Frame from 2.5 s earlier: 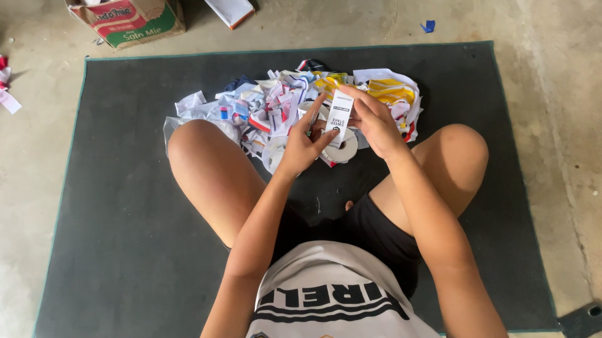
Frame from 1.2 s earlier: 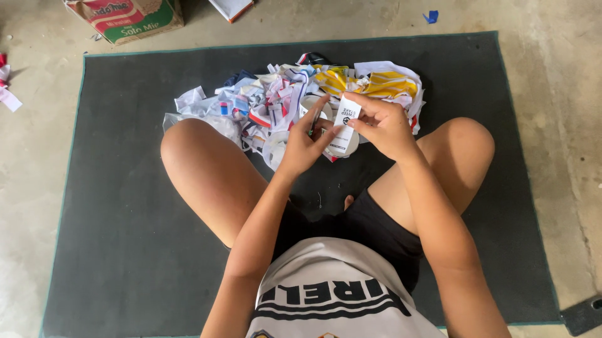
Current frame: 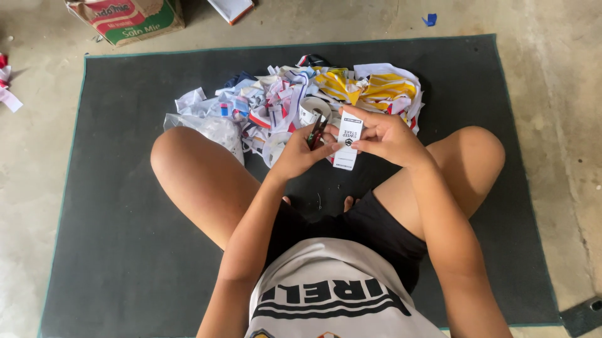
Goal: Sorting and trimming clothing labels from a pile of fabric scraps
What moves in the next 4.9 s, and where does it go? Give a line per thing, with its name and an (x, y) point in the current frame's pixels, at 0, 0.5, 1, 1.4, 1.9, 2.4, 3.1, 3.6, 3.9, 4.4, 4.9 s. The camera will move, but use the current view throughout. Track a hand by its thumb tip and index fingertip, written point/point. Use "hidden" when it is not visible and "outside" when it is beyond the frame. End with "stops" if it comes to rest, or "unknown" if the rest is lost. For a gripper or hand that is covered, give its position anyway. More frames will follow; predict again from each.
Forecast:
white printed clothing label: (348, 141) (348, 138) (352, 142) (355, 136) (354, 153) (352, 152) (350, 154) stops
small thread snips: (317, 131) (315, 128) (325, 132) (329, 137) (333, 141) (333, 139) (335, 143) stops
left hand: (340, 147)/(341, 132) (341, 148)/(336, 120) (322, 122)/(329, 144) (329, 134)/(335, 132) (329, 145)/(332, 141) stops
right hand: (355, 148)/(347, 109) (344, 140)/(339, 101) (349, 145)/(340, 105) (350, 142)/(345, 101) (353, 158)/(340, 118) (349, 157)/(336, 117) (349, 159)/(334, 120) stops

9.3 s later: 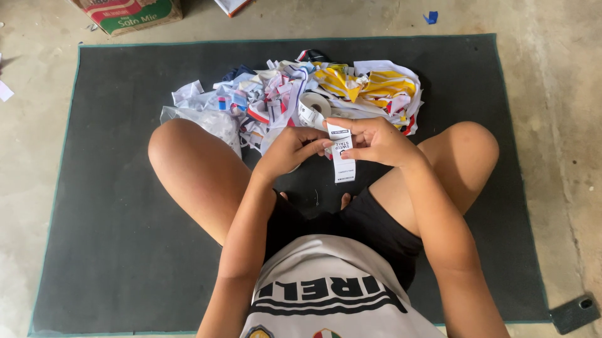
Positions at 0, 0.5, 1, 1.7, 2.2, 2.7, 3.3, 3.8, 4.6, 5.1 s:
white printed clothing label: (342, 153) (342, 152) (343, 151) (341, 155) (340, 141) (343, 136) stops
small thread snips: (333, 142) (332, 140) (332, 139) (333, 141) (338, 124) stops
left hand: (332, 144)/(333, 146) (331, 139)/(334, 148) (331, 140)/(334, 147) (331, 141)/(335, 147) (335, 128)/(330, 141) (336, 125)/(335, 133) (335, 126)/(335, 128) stops
right hand: (340, 156)/(326, 117) (340, 156)/(326, 115) (342, 158)/(327, 115) (343, 159)/(328, 121) (342, 144)/(331, 107) (342, 140)/(333, 101) stops

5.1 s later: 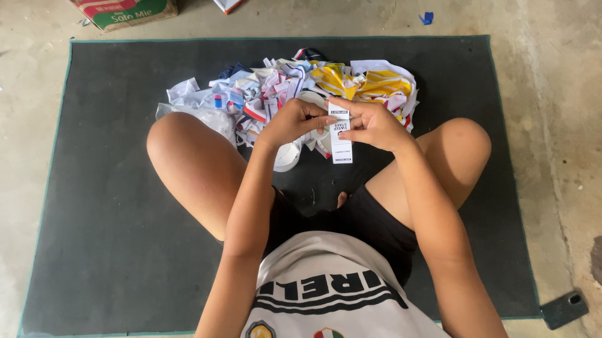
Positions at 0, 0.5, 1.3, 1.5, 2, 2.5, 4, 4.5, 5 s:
white printed clothing label: (340, 133) (351, 118) (362, 112) (360, 111) (356, 111) (340, 108) (322, 119) stops
small thread snips: (335, 118) (310, 120) (287, 116) (289, 115) (295, 113) (303, 109) (281, 110) (295, 113) (325, 117)
left hand: (332, 123)/(333, 124) (332, 135)/(320, 124) (300, 128)/(290, 127) (285, 142)/(273, 143) (289, 111)/(287, 120) (322, 105)/(325, 100) (311, 107)/(306, 87) (325, 118)/(316, 96) (341, 127)/(338, 119)
right hand: (340, 138)/(329, 98) (351, 123)/(355, 77) (360, 107)/(364, 81) (358, 110)/(361, 84) (362, 96)/(355, 89) (336, 112)/(333, 89) (326, 143)/(321, 129) (326, 136)/(329, 112) (311, 130)/(318, 106)

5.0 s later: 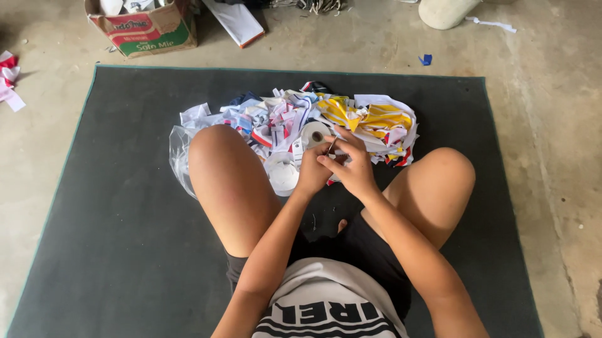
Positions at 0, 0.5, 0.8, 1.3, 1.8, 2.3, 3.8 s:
white printed clothing label: (331, 150) (331, 151) (335, 179) (337, 176) (335, 169) (340, 131) (335, 113)
small thread snips: (331, 146) (367, 134) (376, 143) (422, 163) (396, 149) (388, 108) (367, 106)
left hand: (346, 157)/(344, 149) (333, 154)/(331, 143) (332, 168)/(333, 158) (338, 175)/(337, 155) (337, 171)/(331, 140) (345, 138)/(347, 98) (340, 126)/(335, 84)
right hand: (318, 158)/(326, 136) (361, 134)/(366, 119) (376, 137)/(379, 123) (418, 164)/(423, 140) (386, 151)/(398, 128) (373, 109)/(388, 87) (359, 108)/(366, 89)

